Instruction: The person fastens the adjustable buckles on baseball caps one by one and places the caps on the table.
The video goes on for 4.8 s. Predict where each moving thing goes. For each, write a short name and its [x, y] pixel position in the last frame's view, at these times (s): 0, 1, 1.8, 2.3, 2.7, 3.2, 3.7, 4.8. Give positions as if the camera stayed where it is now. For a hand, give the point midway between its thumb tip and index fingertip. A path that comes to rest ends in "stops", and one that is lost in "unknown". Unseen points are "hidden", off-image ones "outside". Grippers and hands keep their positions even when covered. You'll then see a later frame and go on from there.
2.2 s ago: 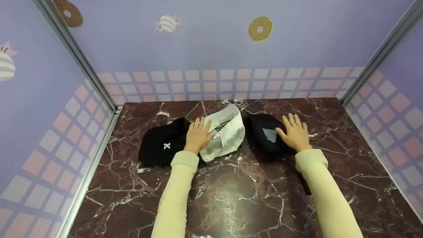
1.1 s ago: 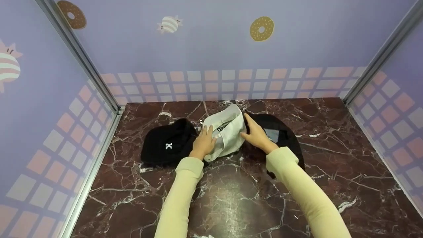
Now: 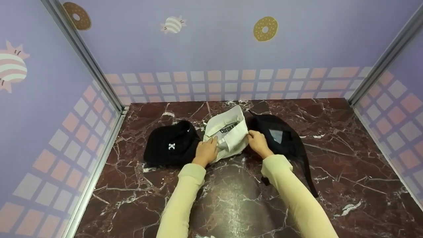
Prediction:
white COLORADO baseball cap: [227, 134] [235, 138] [240, 144] [240, 144] [241, 144] [243, 143] [243, 143] [243, 149]
left hand: [215, 140] [217, 144] [215, 155] [215, 152] [216, 149] [219, 151] [224, 153] [222, 154]
right hand: [246, 134] [254, 141] [259, 147] [260, 145] [252, 134] [233, 149] [234, 155] [243, 148]

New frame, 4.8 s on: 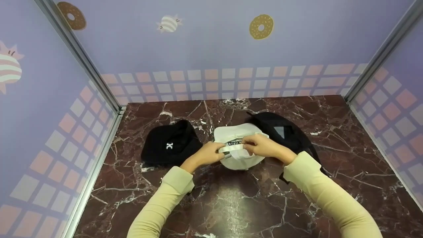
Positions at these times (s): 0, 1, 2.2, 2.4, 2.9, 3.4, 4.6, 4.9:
white COLORADO baseball cap: [241, 147] [242, 152] [240, 157] [240, 157] [243, 157] [245, 155] stops
left hand: [220, 152] [226, 148] [215, 144] [217, 144] [219, 148] [222, 148] stops
right hand: [241, 146] [237, 146] [250, 159] [250, 152] [252, 145] [253, 138] [243, 119] [242, 116]

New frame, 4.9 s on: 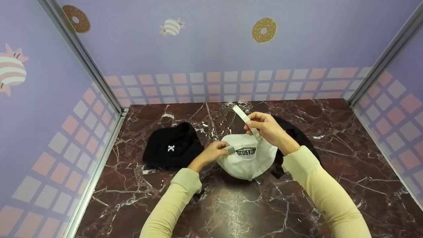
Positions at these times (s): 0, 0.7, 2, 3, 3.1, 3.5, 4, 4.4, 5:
right hand: [244, 120] [240, 130] [238, 148] [234, 151] [234, 149] [242, 147] [239, 149] [236, 150] [246, 152]

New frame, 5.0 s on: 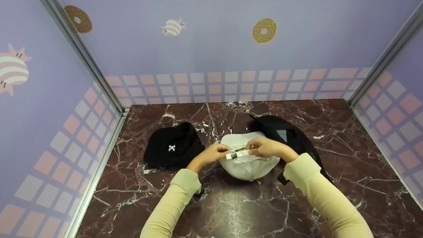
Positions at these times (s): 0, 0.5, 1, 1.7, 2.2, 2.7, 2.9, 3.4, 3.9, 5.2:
left hand: [230, 151] [232, 150] [232, 150] [232, 150] [233, 152] [235, 154] [236, 153] [236, 152] [238, 159] [231, 164]
right hand: [247, 152] [241, 152] [246, 154] [248, 154] [244, 163] [245, 158] [244, 158] [242, 157] [245, 156] [252, 156]

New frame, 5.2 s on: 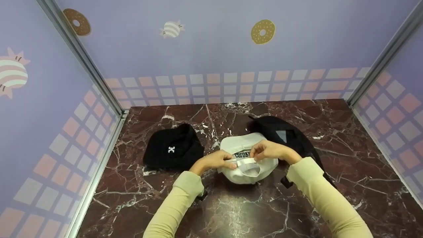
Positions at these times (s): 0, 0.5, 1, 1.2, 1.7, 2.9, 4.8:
white COLORADO baseball cap: [247, 159] [247, 159] [242, 160] [241, 160] [242, 161] [246, 150] [237, 170]
left hand: [231, 165] [231, 165] [216, 154] [215, 156] [221, 159] [219, 141] [210, 150]
right hand: [251, 157] [258, 150] [268, 143] [264, 142] [260, 148] [267, 138] [237, 135]

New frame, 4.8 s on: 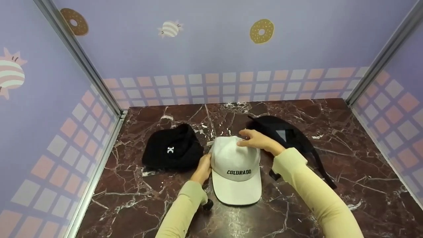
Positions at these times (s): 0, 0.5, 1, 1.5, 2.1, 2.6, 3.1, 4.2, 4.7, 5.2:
white COLORADO baseball cap: [236, 170] [236, 170] [236, 177] [237, 178] [238, 183] [239, 187] [237, 187] [239, 181] [238, 171] [237, 171]
right hand: [236, 135] [233, 144] [235, 150] [234, 151] [239, 152] [245, 157] [258, 163] [250, 157] [250, 146] [256, 148]

